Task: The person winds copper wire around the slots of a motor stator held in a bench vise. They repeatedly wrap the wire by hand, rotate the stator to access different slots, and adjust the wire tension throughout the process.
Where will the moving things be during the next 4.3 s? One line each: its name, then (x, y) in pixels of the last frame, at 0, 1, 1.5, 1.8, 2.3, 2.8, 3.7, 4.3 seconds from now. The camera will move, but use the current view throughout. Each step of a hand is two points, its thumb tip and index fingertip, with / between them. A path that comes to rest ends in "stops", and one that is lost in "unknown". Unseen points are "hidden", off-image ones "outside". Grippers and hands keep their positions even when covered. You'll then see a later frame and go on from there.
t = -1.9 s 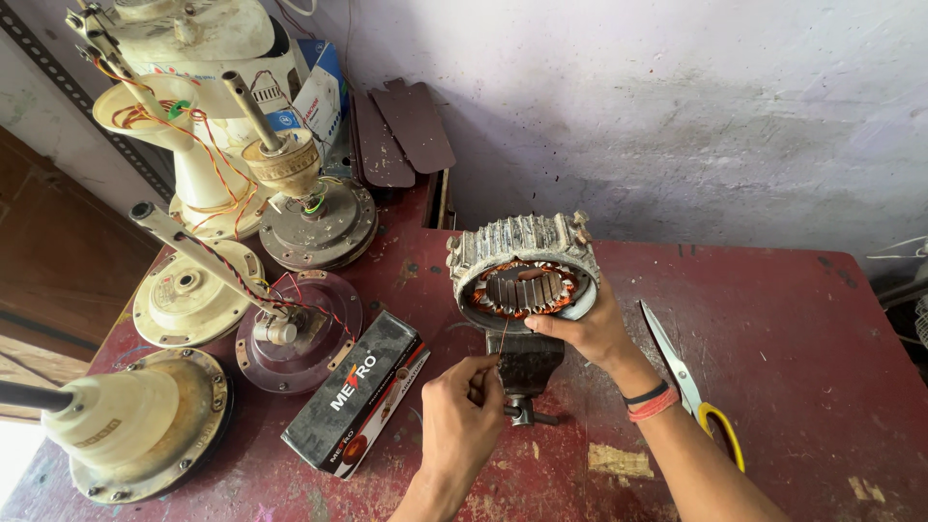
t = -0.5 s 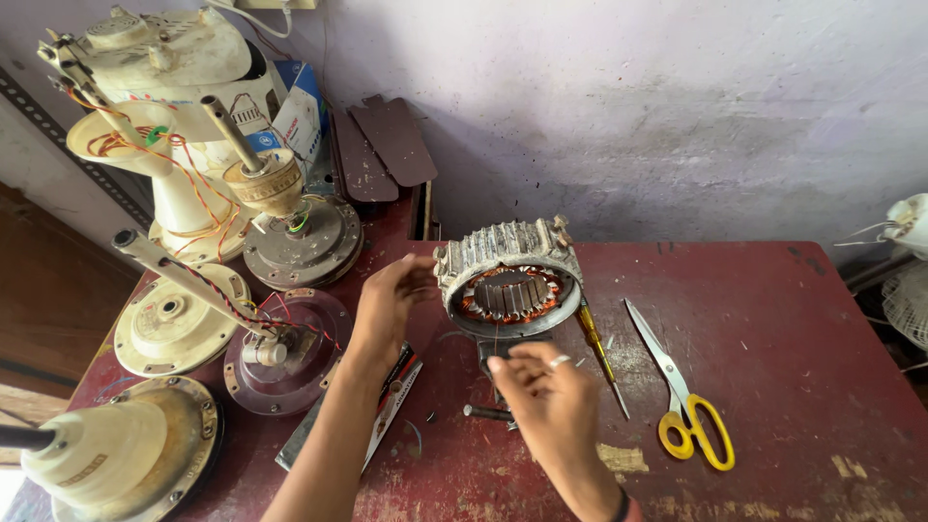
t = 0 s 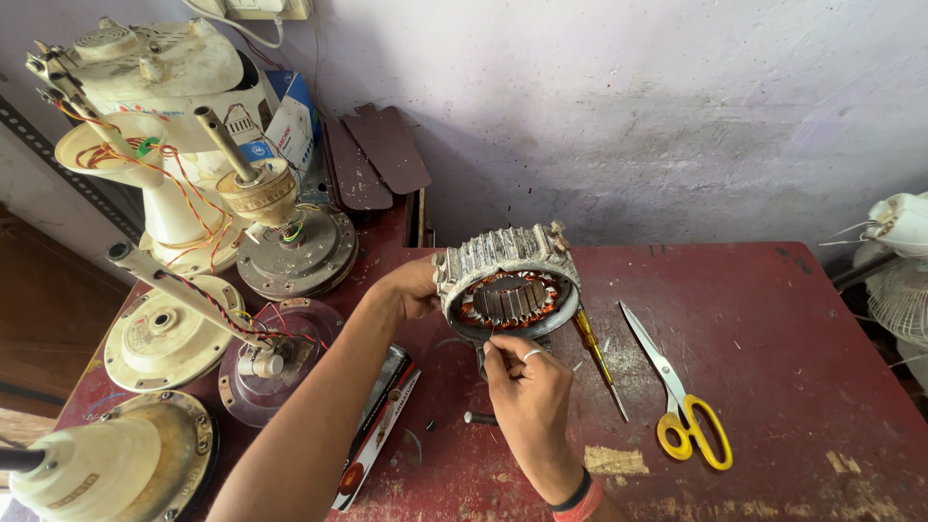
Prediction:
thin copper wire strand: (493, 329) (490, 323) (494, 327) (495, 332) (496, 339) (500, 347) (498, 362) (498, 366)
left hand: (482, 269)/(485, 272) (488, 275)/(492, 280) (481, 278)/(495, 271) (483, 273)/(492, 272) (435, 309)/(451, 242) (505, 349)/(478, 278) (513, 338)/(488, 293) (518, 335)/(486, 290)
right hand: (490, 349)/(491, 340) (494, 341)/(495, 330) (495, 346)/(498, 335) (495, 353)/(498, 340) (497, 366)/(499, 352) (498, 370)/(498, 360) (502, 390)/(497, 381) (558, 334)/(591, 305)

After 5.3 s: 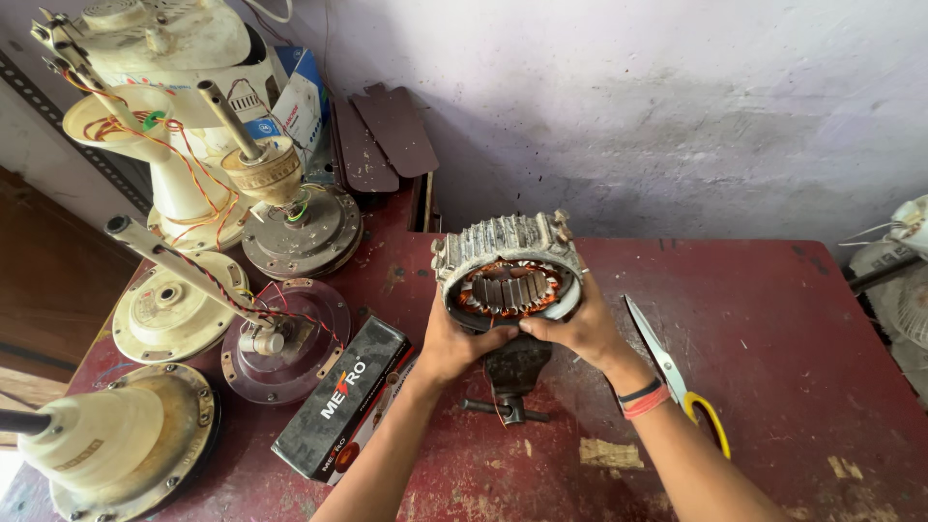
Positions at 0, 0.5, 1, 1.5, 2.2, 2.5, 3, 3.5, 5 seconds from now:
thin copper wire strand: (489, 334) (490, 339) (490, 339) (496, 324) (498, 327) (498, 338) (480, 358) (463, 330) hidden
left hand: (519, 332)/(490, 270) (414, 362)/(375, 321) (469, 381)/(478, 397) (504, 330)/(493, 351) (497, 345)/(498, 361) (497, 361)/(497, 387) (468, 399)/(458, 431) (506, 325)/(446, 293) (476, 318)/(424, 284)
right hand: (525, 329)/(540, 254) (525, 332)/(527, 278) (588, 307)/(548, 245) (509, 244)/(503, 243) (514, 248)/(507, 248) (513, 250)/(507, 251) (515, 248)/(503, 247) (512, 259)/(497, 258) (525, 245)/(513, 250)

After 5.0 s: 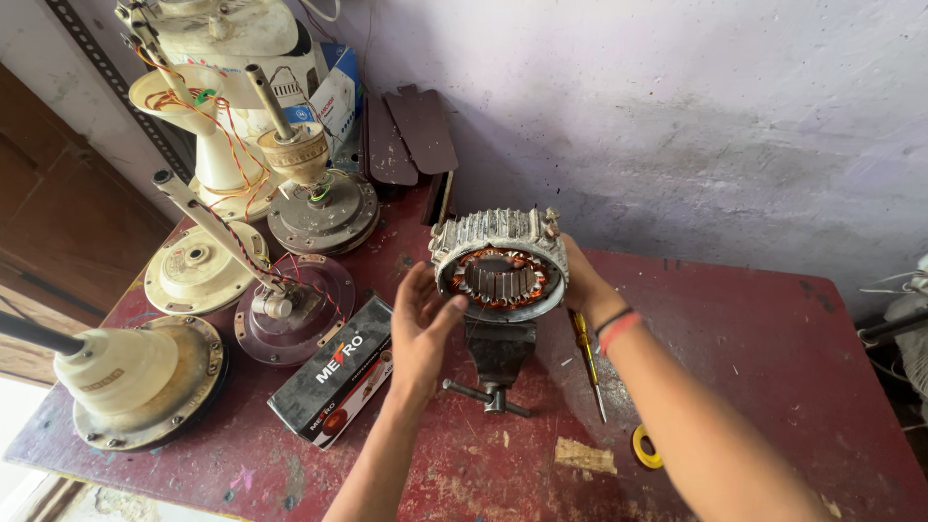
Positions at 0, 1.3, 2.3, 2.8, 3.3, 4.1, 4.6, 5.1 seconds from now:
dark metal bench vise with sliding handle: (500, 352) (498, 346) (501, 347) (501, 348) (499, 347) (500, 353) (503, 331) (505, 331)
left hand: (463, 300)/(421, 265) (464, 392)/(463, 372) (470, 385)/(471, 376) (449, 376)/(451, 368) (447, 371)/(449, 374) (466, 362)/(447, 374) (469, 337)/(454, 343) (477, 352)/(464, 352)
right hand: (523, 240)/(512, 244) (507, 309)/(530, 250) (517, 411)/(525, 379) (504, 416)/(506, 408) (490, 401)/(500, 412) (484, 387)/(484, 396) (485, 365)/(488, 373) (514, 326)/(562, 257)

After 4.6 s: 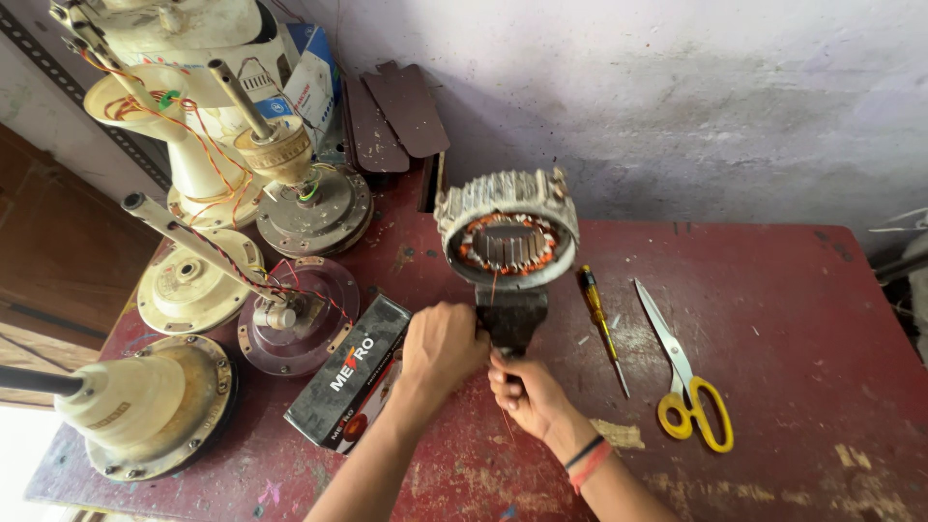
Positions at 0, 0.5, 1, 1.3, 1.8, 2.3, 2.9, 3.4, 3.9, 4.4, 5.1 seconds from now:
left hand: (476, 329)/(461, 336) (486, 342)/(472, 343) (457, 364)/(460, 357) (450, 363)/(451, 358) (467, 372)/(474, 361) (490, 374)/(479, 363) (497, 384)/(499, 360) (425, 322)/(418, 307) (433, 266)/(399, 236) (472, 262)/(413, 212) (461, 284)/(419, 271)
right hand: (494, 354)/(499, 360) (523, 315)/(564, 235) (502, 274)/(516, 230) (504, 273)/(520, 230) (509, 269)/(521, 227) (508, 274)/(521, 226) (512, 279)/(520, 225) (519, 282)/(538, 222) (544, 283)/(562, 219) (561, 348)/(561, 331) (608, 341)/(604, 344)

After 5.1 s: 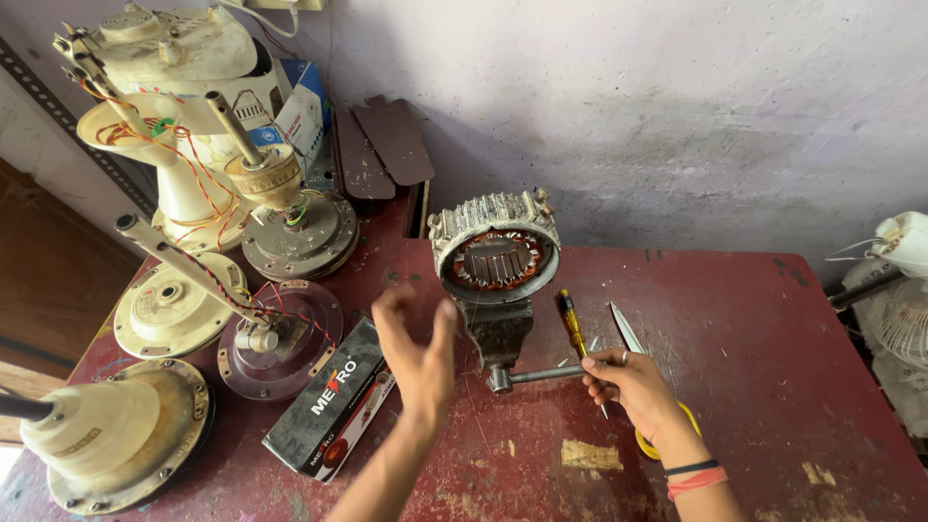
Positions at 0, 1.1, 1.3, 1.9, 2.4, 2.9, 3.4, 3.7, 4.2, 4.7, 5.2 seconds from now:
thin copper wire strand: (467, 355) (467, 355) (465, 355) (471, 473) stops
left hand: (449, 306)/(409, 294) (474, 387)/(461, 362) (482, 383)/(454, 350) (555, 216)/(528, 150) (561, 224)/(529, 191) stops
right hand: (591, 365)/(587, 368) (510, 379)/(533, 367) (505, 381)/(530, 369) (488, 387)/(504, 359) (488, 390)/(481, 358) (453, 385)/(460, 356) (433, 398)/(419, 383) (433, 400)/(432, 400) (482, 389)/(478, 384) (543, 375)/(538, 381) (579, 359)/(575, 360)

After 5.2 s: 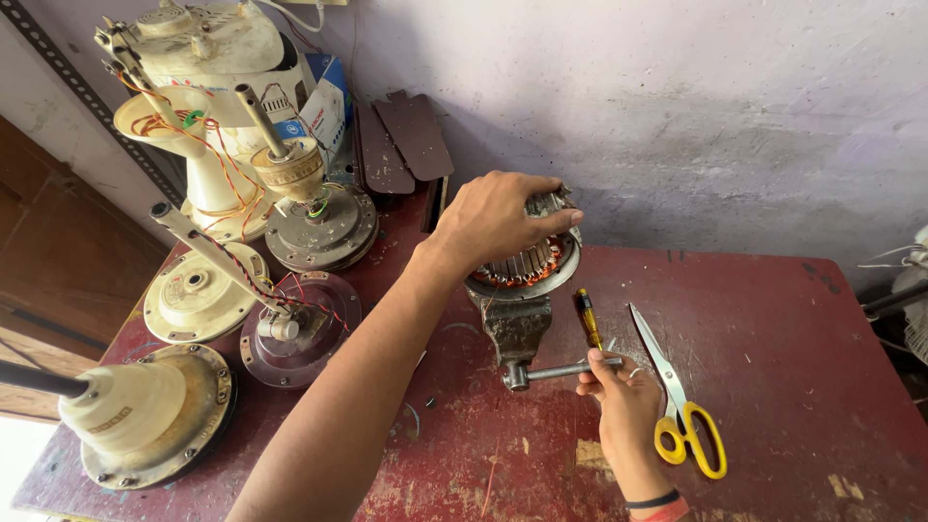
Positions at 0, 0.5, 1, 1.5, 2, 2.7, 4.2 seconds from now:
left hand: (578, 219)/(549, 189) (584, 222)/(556, 190) (581, 221)/(556, 192) (579, 221)/(552, 190) (581, 222)/(556, 190) (579, 227)/(556, 195) (523, 238)/(485, 184)
right hand: (596, 357)/(592, 359) (437, 371)/(443, 358) (451, 388)/(454, 392) (553, 361)/(562, 358) (579, 366)/(572, 370) (428, 358)/(427, 346) (557, 245)/(552, 216)

